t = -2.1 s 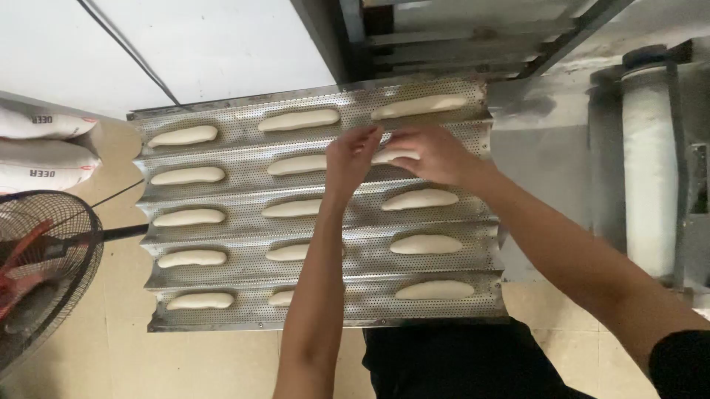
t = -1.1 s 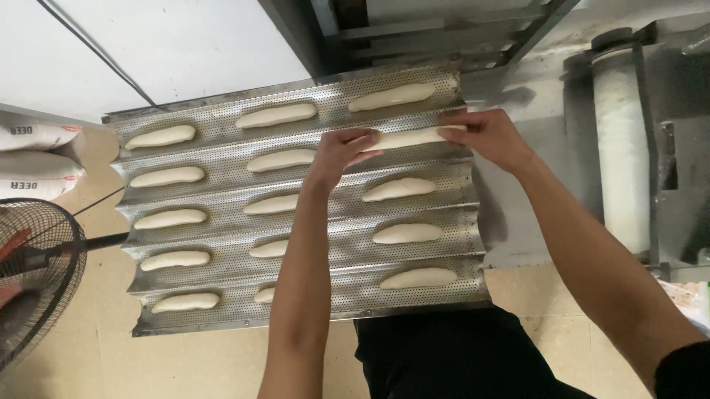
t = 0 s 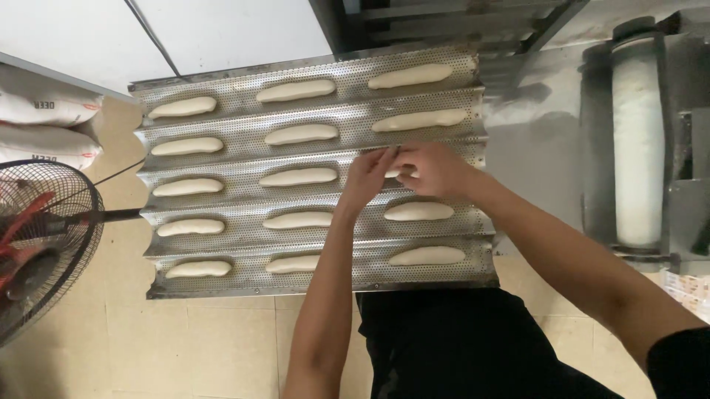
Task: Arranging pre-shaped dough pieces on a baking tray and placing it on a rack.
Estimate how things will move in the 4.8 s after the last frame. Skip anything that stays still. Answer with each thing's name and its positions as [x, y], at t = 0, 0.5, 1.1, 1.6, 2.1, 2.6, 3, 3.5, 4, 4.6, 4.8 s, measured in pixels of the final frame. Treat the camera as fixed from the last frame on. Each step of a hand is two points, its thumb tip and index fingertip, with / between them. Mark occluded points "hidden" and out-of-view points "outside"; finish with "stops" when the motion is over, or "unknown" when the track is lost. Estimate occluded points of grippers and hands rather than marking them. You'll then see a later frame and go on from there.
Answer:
oblong dough piece: [408, 170] [429, 154] [424, 172] [425, 196] stops
oblong dough piece: [419, 211] [419, 211] [419, 211] [414, 218] [425, 217] [438, 219] [432, 223] [428, 230] [425, 239] stops
oblong dough piece: [427, 256] [427, 256] [427, 256] [427, 256] [427, 256] [427, 256] [427, 256] [427, 256] [424, 252] [433, 265] [435, 269]
left hand: [391, 151]/[394, 150] [415, 147]/[414, 141] [391, 171]/[379, 162] [388, 200]/[386, 193] [422, 210]/[415, 200] [401, 206]/[400, 196] [393, 211]/[384, 201] [396, 210]/[395, 200] [412, 220]/[419, 219] [409, 229]/[411, 220] [401, 228]/[404, 219]
right hand: [401, 181]/[390, 171] [449, 159]/[437, 139] [460, 171]/[464, 158] [405, 225]/[397, 211] [436, 220]/[431, 198] [467, 206]/[463, 195] [472, 209]/[475, 196] [463, 211]/[464, 197] [423, 253]/[413, 234] [464, 233]/[459, 217] [472, 232]/[469, 217]

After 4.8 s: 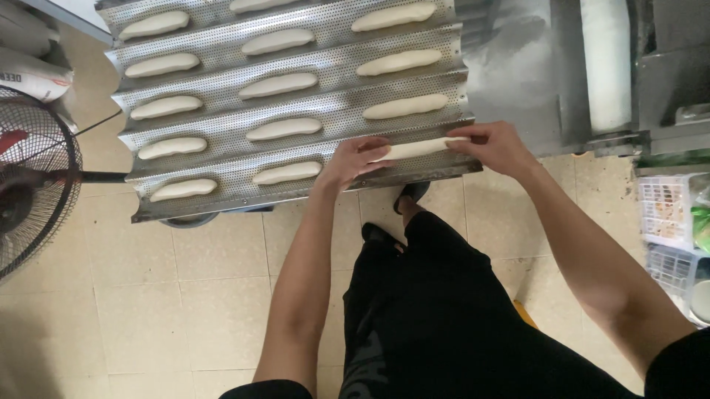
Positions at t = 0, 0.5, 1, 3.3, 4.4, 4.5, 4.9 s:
oblong dough piece: [417, 149] [428, 157] [431, 241] [431, 241] hidden hidden hidden
perforated metal baguette tray: hidden hidden hidden [325, 284] [443, 65] [432, 57] [432, 57]
oblong dough piece: hidden hidden hidden [180, 343] outside stops
oblong dough piece: hidden hidden hidden [212, 365] [269, 19] [265, 28] [265, 28]
oblong dough piece: hidden hidden hidden [245, 387] [277, 70] [271, 75] [271, 75]
oblong dough piece: hidden hidden hidden outside [281, 123] [276, 125] [276, 125]
oblong dough piece: hidden hidden hidden outside [288, 174] stops
oblong dough piece: hidden hidden hidden [227, 249] outside outside outside
oblong dough piece: hidden hidden hidden [263, 274] outside stops
oblong dough piece: hidden hidden hidden [303, 295] [429, 53] stops
oblong dough piece: hidden hidden hidden [349, 313] [437, 105] stops
oblong dough piece: hidden hidden hidden [390, 340] [437, 157] stops
oblong dough piece: hidden hidden hidden [272, 157] outside outside outside
oblong dough piece: hidden hidden hidden [317, 174] outside outside outside
oblong dough piece: hidden hidden hidden [364, 193] [570, 33] [564, 28] [564, 28]
oblong dough piece: hidden hidden hidden [414, 213] [578, 88] [573, 84] [573, 84]
oblong dough piece: hidden hidden hidden [464, 239] [589, 140] [580, 143] [580, 143]
left hand: [385, 146]/[388, 142] [391, 158]/[381, 155] [352, 167]/[362, 175] outside [314, 196]/[313, 207] [312, 201]/[316, 212] [227, 22]/[239, 21]
right hand: [453, 146]/[450, 134] [464, 154]/[461, 142] [416, 138]/[406, 126] [420, 116]/[428, 110] [613, 13]/[622, 19] outside outside

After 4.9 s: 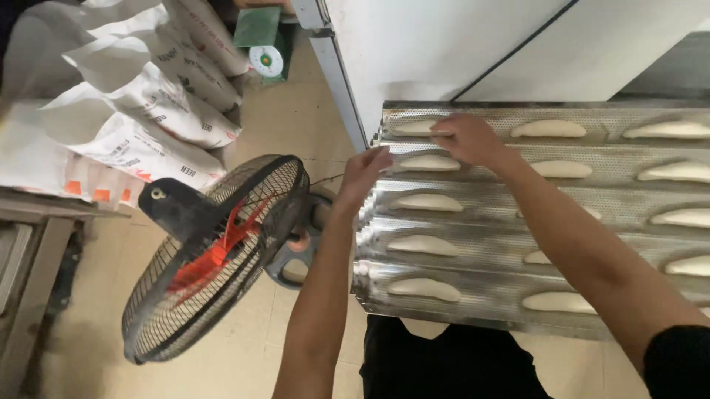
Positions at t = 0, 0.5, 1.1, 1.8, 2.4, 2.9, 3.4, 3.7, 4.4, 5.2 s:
left hand: [386, 153]/[388, 150] [409, 119]/[411, 135] [404, 127]/[408, 127] [394, 135]/[391, 128] [414, 163]/[416, 171] [409, 162]/[412, 162] [397, 174]/[388, 167] [392, 166]/[390, 161] [422, 195]/[422, 187] [400, 196]/[392, 192]
right hand: [436, 141]/[434, 133] [414, 147]/[410, 129] [439, 132]/[439, 127] [452, 140]/[454, 130] [418, 182]/[415, 165] [445, 172]/[443, 162] [454, 180]/[455, 169] [420, 202]/[416, 192] [441, 212]/[439, 195] [448, 218]/[446, 207]

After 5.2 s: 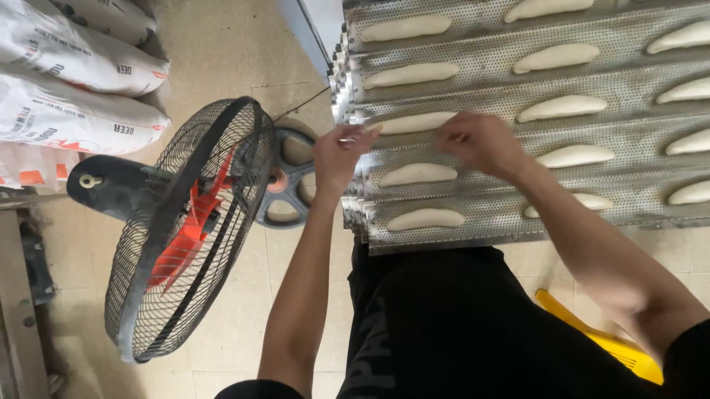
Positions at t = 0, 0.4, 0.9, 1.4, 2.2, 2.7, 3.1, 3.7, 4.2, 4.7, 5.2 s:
oblong dough piece: [418, 174] [418, 176] [434, 170] [436, 168] [407, 154] stops
oblong dough piece: [425, 218] [425, 218] [425, 218] [425, 218] [425, 240] [437, 235] [434, 236] [412, 190] stops
oblong dough piece: [548, 6] [548, 6] [548, 6] hidden hidden hidden hidden hidden outside outside outside
left hand: [378, 136]/[368, 133] [403, 158]/[412, 160] [416, 163]/[415, 148] [399, 170]/[388, 161] [398, 201]/[408, 202] [414, 199]/[417, 187] [392, 207]/[394, 199] [370, 183]/[365, 175] [457, 13]/[446, 13] outside outside
right hand: [437, 149]/[432, 137] [415, 191]/[404, 169] [445, 172]/[434, 152] [467, 168]/[468, 152] [407, 227]/[396, 217] [445, 211]/[434, 188] [459, 213]/[454, 195] [492, 170]/[483, 155] [473, 2]/outside [510, 3]/outside outside

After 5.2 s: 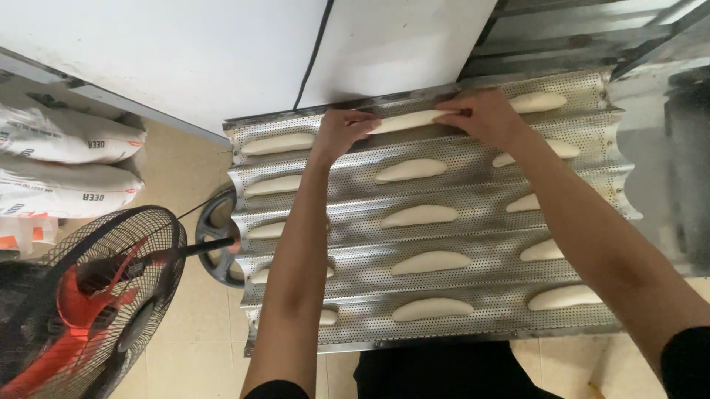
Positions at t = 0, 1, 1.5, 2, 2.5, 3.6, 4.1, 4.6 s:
oblong dough piece: [412, 170] [419, 167] [417, 162] [413, 164] [425, 153] stops
oblong dough piece: [419, 215] [419, 215] [419, 215] [419, 215] [429, 214] [423, 204] [432, 198] [432, 198]
oblong dough piece: [432, 262] [432, 262] [432, 262] [432, 262] [432, 262] [432, 262] [431, 248] [428, 236]
left hand: [378, 122]/[374, 120] [418, 163]/[411, 155] [390, 159]/[389, 152] [381, 164]/[376, 157] [416, 188]/[426, 192] [392, 203]/[381, 194] [415, 227]/[416, 218] [428, 230]/[424, 213]
right hand: [441, 121]/[439, 107] [432, 176]/[423, 153] [451, 156]/[448, 145] [446, 160]/[448, 147] [426, 221]/[416, 204] [460, 200]/[462, 188] [429, 252]/[415, 234] [453, 244]/[445, 220]

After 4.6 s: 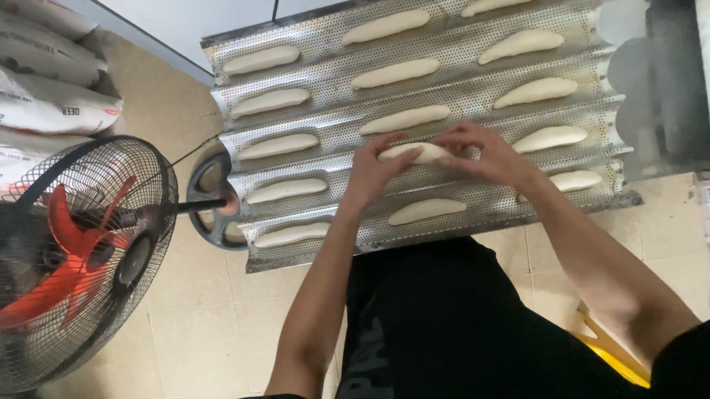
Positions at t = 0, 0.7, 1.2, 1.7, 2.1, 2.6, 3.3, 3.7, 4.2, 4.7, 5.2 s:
oblong dough piece: [416, 152] [430, 167] [425, 149] stops
oblong dough piece: [427, 209] [427, 209] [452, 220] [450, 221] [456, 210] [438, 200] [421, 188] stops
oblong dough piece: [496, 3] hidden hidden hidden hidden hidden outside outside outside outside outside
oblong dough piece: [520, 44] [520, 44] [520, 44] [520, 44] [520, 44] [520, 44] [520, 44] [520, 44] [520, 44] [520, 44] [515, 22]
left hand: [415, 152]/[411, 139] [395, 172]/[381, 165] [402, 188]/[397, 180] [442, 208]/[434, 197] [417, 193]/[419, 184] [394, 198]/[388, 189] outside outside outside outside [486, 2]/[482, 12]
right hand: [442, 167]/[432, 145] [464, 165]/[465, 149] [433, 215]/[422, 201] [460, 214]/[449, 194] [459, 198]/[451, 180] [472, 191]/[467, 173] outside outside outside outside [498, 40]/[488, 32]

